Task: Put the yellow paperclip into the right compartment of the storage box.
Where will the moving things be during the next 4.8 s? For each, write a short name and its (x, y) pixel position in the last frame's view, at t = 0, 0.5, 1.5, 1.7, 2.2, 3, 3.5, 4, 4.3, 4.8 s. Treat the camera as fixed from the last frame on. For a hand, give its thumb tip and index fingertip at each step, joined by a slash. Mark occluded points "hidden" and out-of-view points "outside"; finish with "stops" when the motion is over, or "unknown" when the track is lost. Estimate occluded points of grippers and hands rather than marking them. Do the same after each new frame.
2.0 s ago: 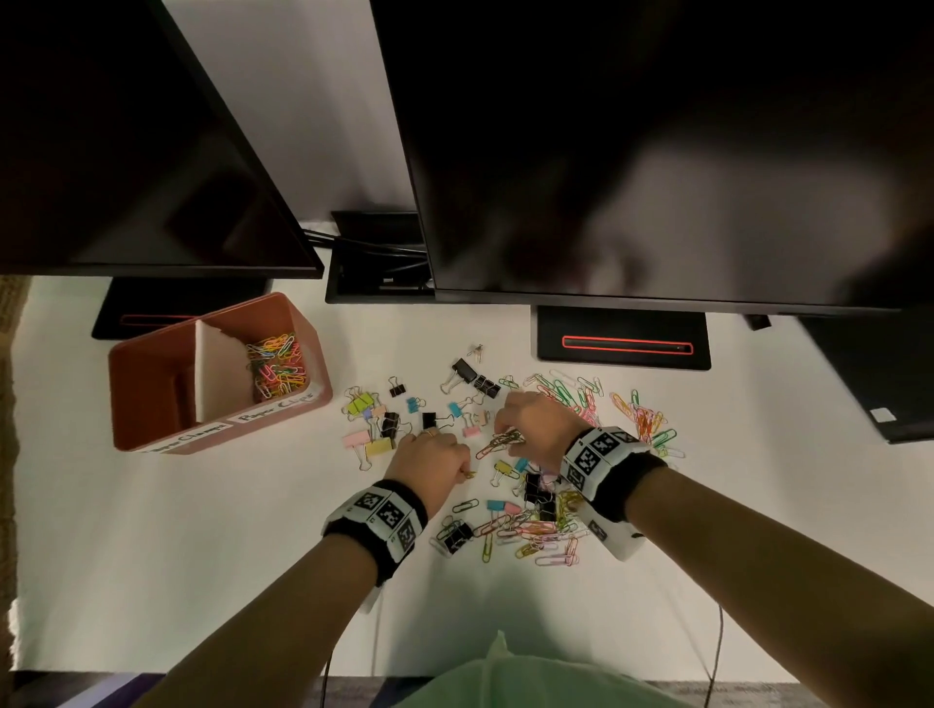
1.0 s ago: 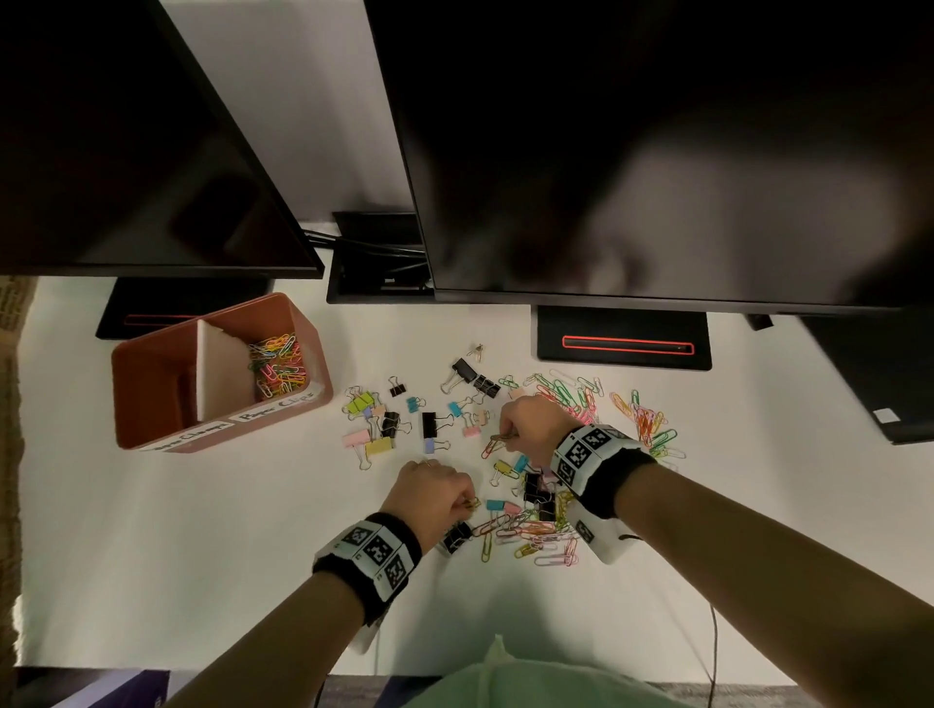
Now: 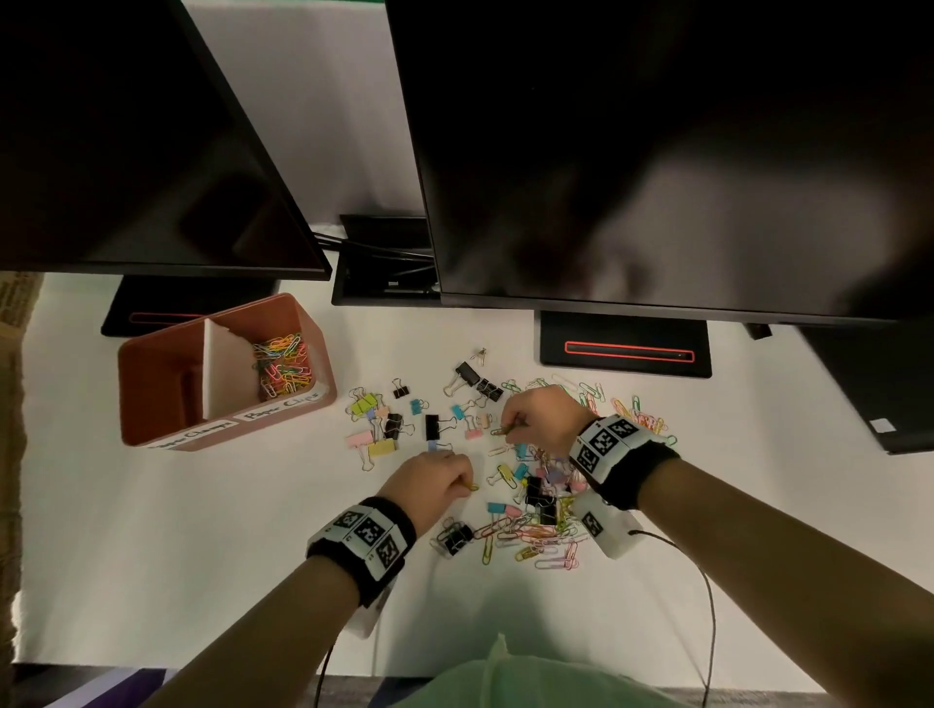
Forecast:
yellow paperclip: (473, 486) (269, 345) hidden hidden hidden hidden hidden hidden hidden hidden
green paperclip: (499, 431) (327, 350) hidden hidden hidden hidden hidden hidden hidden hidden
black binder clip: (457, 539) (457, 539) (454, 539) (454, 509) (419, 461) stops
yellow paperclip: (487, 550) (487, 550) (487, 550) (487, 550) (487, 550) (487, 550) (487, 530) (479, 527) stops
orange paperclip: hidden hidden hidden hidden hidden hidden (513, 522) (511, 524) (506, 525) (521, 502)
left hand: (470, 481)/(469, 477) (276, 355)/(263, 354) (462, 555)/(474, 533) (463, 526)/(466, 510) (445, 556)/(460, 519) (452, 536)/(453, 531) (483, 533)/(481, 523) (471, 545)/(457, 517) (461, 528)/(458, 525) (466, 518)/(463, 512)
right hand: (507, 435)/(503, 427) (337, 351)/(329, 347) (502, 546)/(484, 507) (501, 515)/(500, 509) (499, 532)/(488, 492) (551, 563)/(521, 526) (528, 533)/(535, 521) (527, 534)/(538, 526) (524, 535)/(537, 525) (535, 504)/(533, 498)

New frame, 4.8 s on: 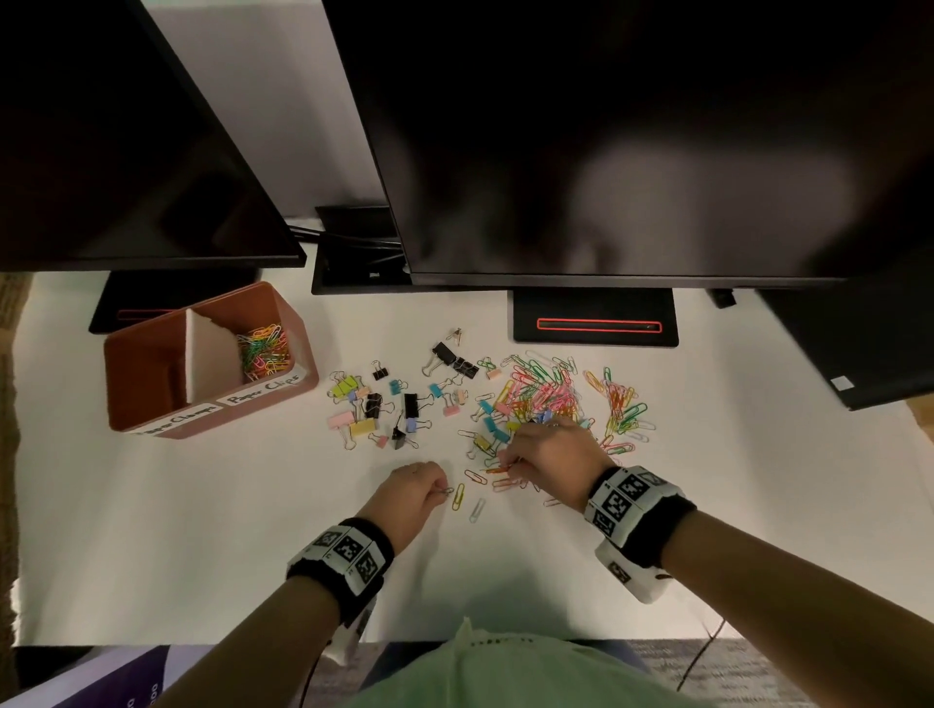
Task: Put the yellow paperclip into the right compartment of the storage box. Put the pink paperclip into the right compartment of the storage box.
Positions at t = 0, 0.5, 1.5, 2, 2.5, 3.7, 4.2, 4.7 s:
yellow paperclip: (458, 496) (462, 492) (471, 479) (233, 347) hidden hidden hidden hidden
orange paperclip: (496, 470) (501, 460) (491, 438) (253, 332) hidden hidden hidden hidden
left hand: (445, 489)/(442, 485) (460, 485)/(459, 480) (465, 470)/(467, 465) (232, 357)/(229, 351) (258, 384)/(256, 371) (530, 499)/(523, 449) (529, 478)/(526, 446) (507, 462)/(512, 448)
right hand: (508, 470)/(507, 466) (512, 460)/(509, 451) (500, 434)/(498, 431) (253, 339)/(254, 330) (283, 317)/(282, 307) (590, 501)/(566, 450) (630, 471)/(606, 449) (595, 476)/(561, 460)

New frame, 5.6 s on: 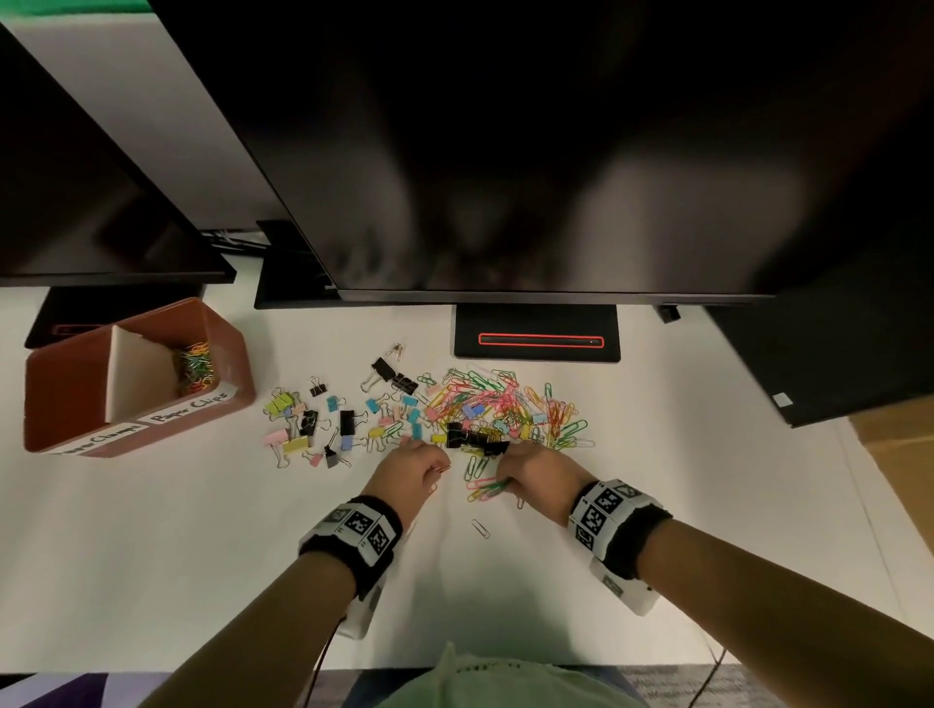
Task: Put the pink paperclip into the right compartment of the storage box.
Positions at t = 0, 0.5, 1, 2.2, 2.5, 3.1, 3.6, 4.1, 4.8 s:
bunch of green paperclips: (485, 486) (476, 480) (463, 479) hidden hidden hidden hidden hidden hidden
large pink paperclip: hidden hidden (448, 490) (448, 490) (448, 490) (448, 490) (448, 490) (453, 494) (463, 510)
left hand: (434, 468)/(446, 460) (434, 465)/(446, 459) (414, 468)/(427, 461) (356, 489)/(344, 481) (417, 535)/(399, 514) (416, 505)/(416, 496) (422, 496)/(420, 496) (451, 488)/(450, 482) (470, 509)/(464, 495)
right hand: (504, 483)/(499, 479) (499, 468)/(497, 466) (491, 478)/(495, 479) (451, 472)/(445, 457) (537, 512)/(521, 492) (523, 492)/(522, 497) (522, 485)/(514, 469) (522, 488)/(506, 479) (502, 482)/(491, 482)

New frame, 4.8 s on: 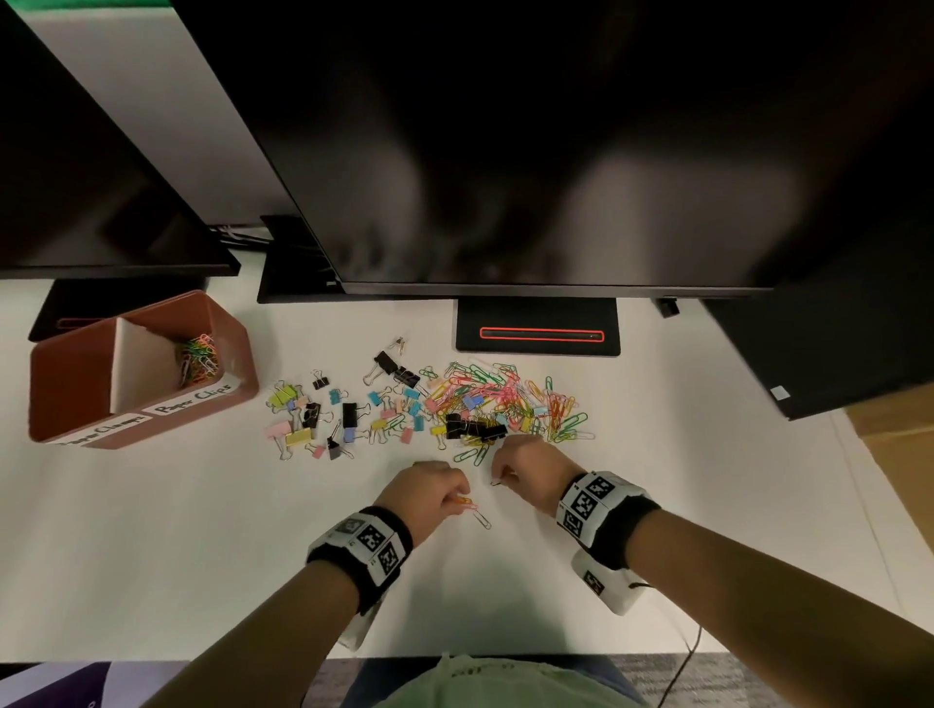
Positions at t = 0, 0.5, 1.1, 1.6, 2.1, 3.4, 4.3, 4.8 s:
large pink paperclip: (464, 501) (461, 491) (459, 458) (455, 484) (484, 511) (192, 386) hidden hidden
silver paperclip: (482, 518) (482, 518) (482, 518) (482, 518) (482, 518) (482, 518) (482, 518) (465, 495)
left hand: (472, 500)/(465, 486) (457, 490)/(450, 490) (456, 456)/(453, 451) (447, 478)/(444, 480) (481, 505)/(485, 496) (197, 391)/(188, 388) (373, 432)/(387, 425) (389, 417)/(395, 407)
right hand: (503, 473)/(493, 474) (513, 475)/(495, 460) (497, 458)/(481, 455) (503, 464)/(501, 469) (489, 451)/(466, 433) (268, 377)/(267, 380) (426, 477)/(437, 457) (464, 486)/(461, 485)

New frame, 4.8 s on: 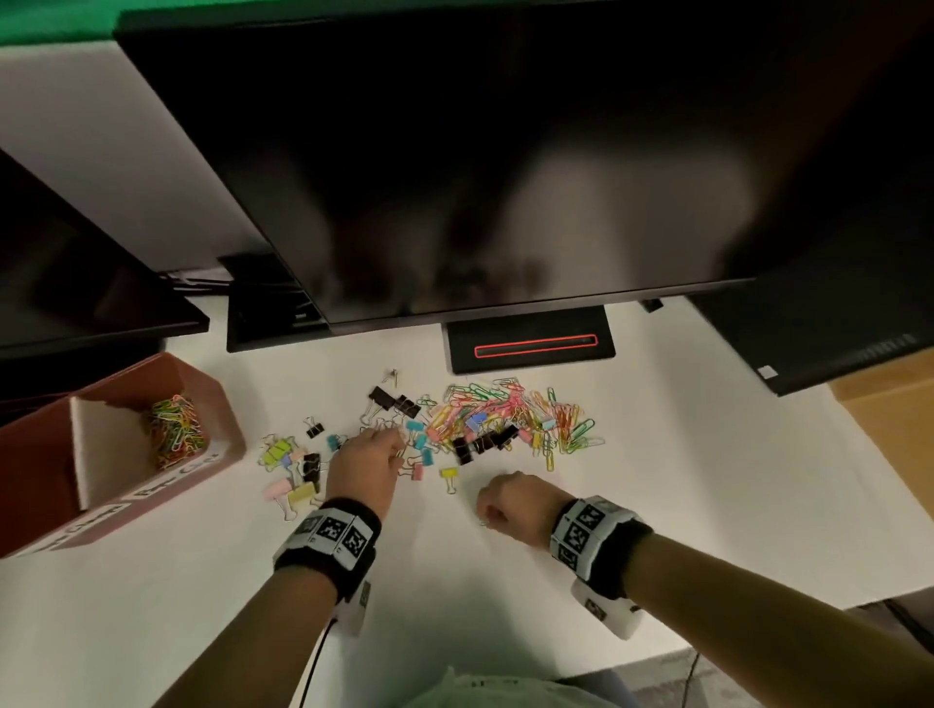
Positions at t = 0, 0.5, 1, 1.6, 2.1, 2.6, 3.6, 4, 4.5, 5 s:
bunch of pink paperclips: hidden (489, 410) (502, 469) (495, 472) (494, 465) (494, 465) (164, 431) stops
left hand: (397, 456)/(401, 444) (387, 464)/(387, 461) (386, 468)/(393, 462) (486, 446)/(484, 450) (463, 460)/(461, 451) (445, 443)/(444, 440) (94, 419)/(115, 423) (298, 435)/(306, 430) (431, 460)/(436, 421) (429, 456)/(430, 449)
right hand: (488, 516)/(483, 514) (501, 407)/(497, 404) (514, 457)/(510, 456) (513, 475)/(512, 475) (510, 455)/(494, 440) (509, 453)/(502, 456) (132, 403)/(126, 381) (369, 410)/(362, 402) (491, 437)/(453, 401) (465, 438)/(449, 432)

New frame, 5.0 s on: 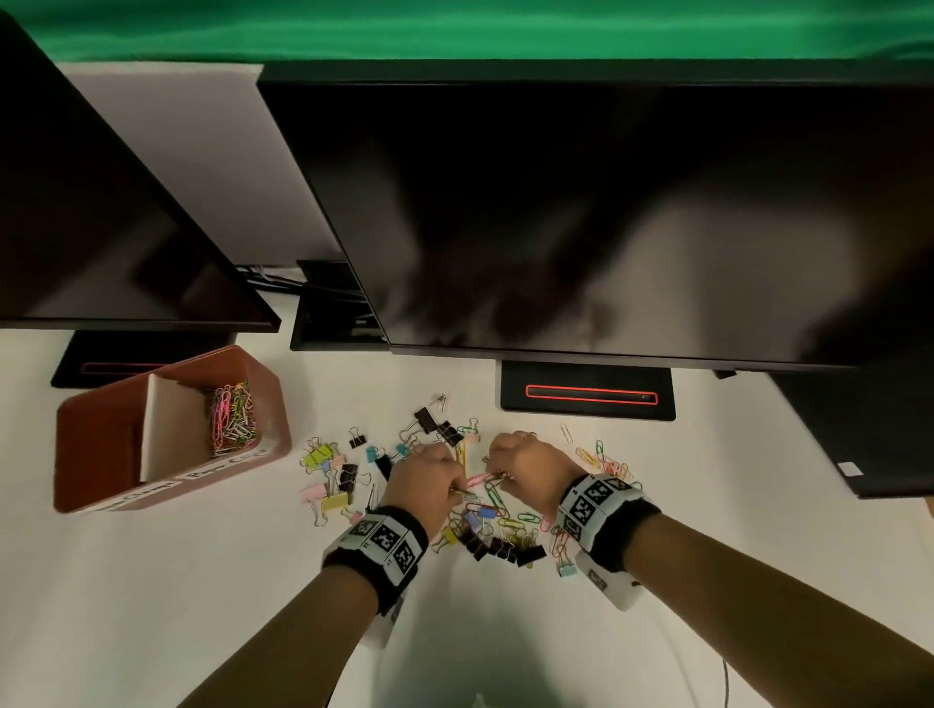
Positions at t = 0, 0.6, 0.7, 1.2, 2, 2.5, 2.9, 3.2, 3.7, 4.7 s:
pink paperclip: (476, 480) (481, 489) (481, 490) (469, 480) (180, 403) hidden hidden hidden hidden hidden
left hand: (464, 489)/(466, 481) (473, 488)/(473, 478) (473, 489)/(471, 483) (465, 476)/(465, 482) (187, 409)/(177, 394) (388, 463)/(395, 450) (419, 468)/(425, 445) (396, 440)/(401, 430) (421, 474)/(415, 453) (431, 481)/(433, 485)
right hand: (503, 478)/(488, 468) (511, 481)/(499, 481) (515, 484)/(501, 483) (509, 471)/(492, 470) (189, 398)/(186, 370) (473, 454)/(457, 430) (470, 442)/(458, 426) (504, 440)/(494, 435) (469, 429)/(455, 420) (491, 465)/(478, 467)

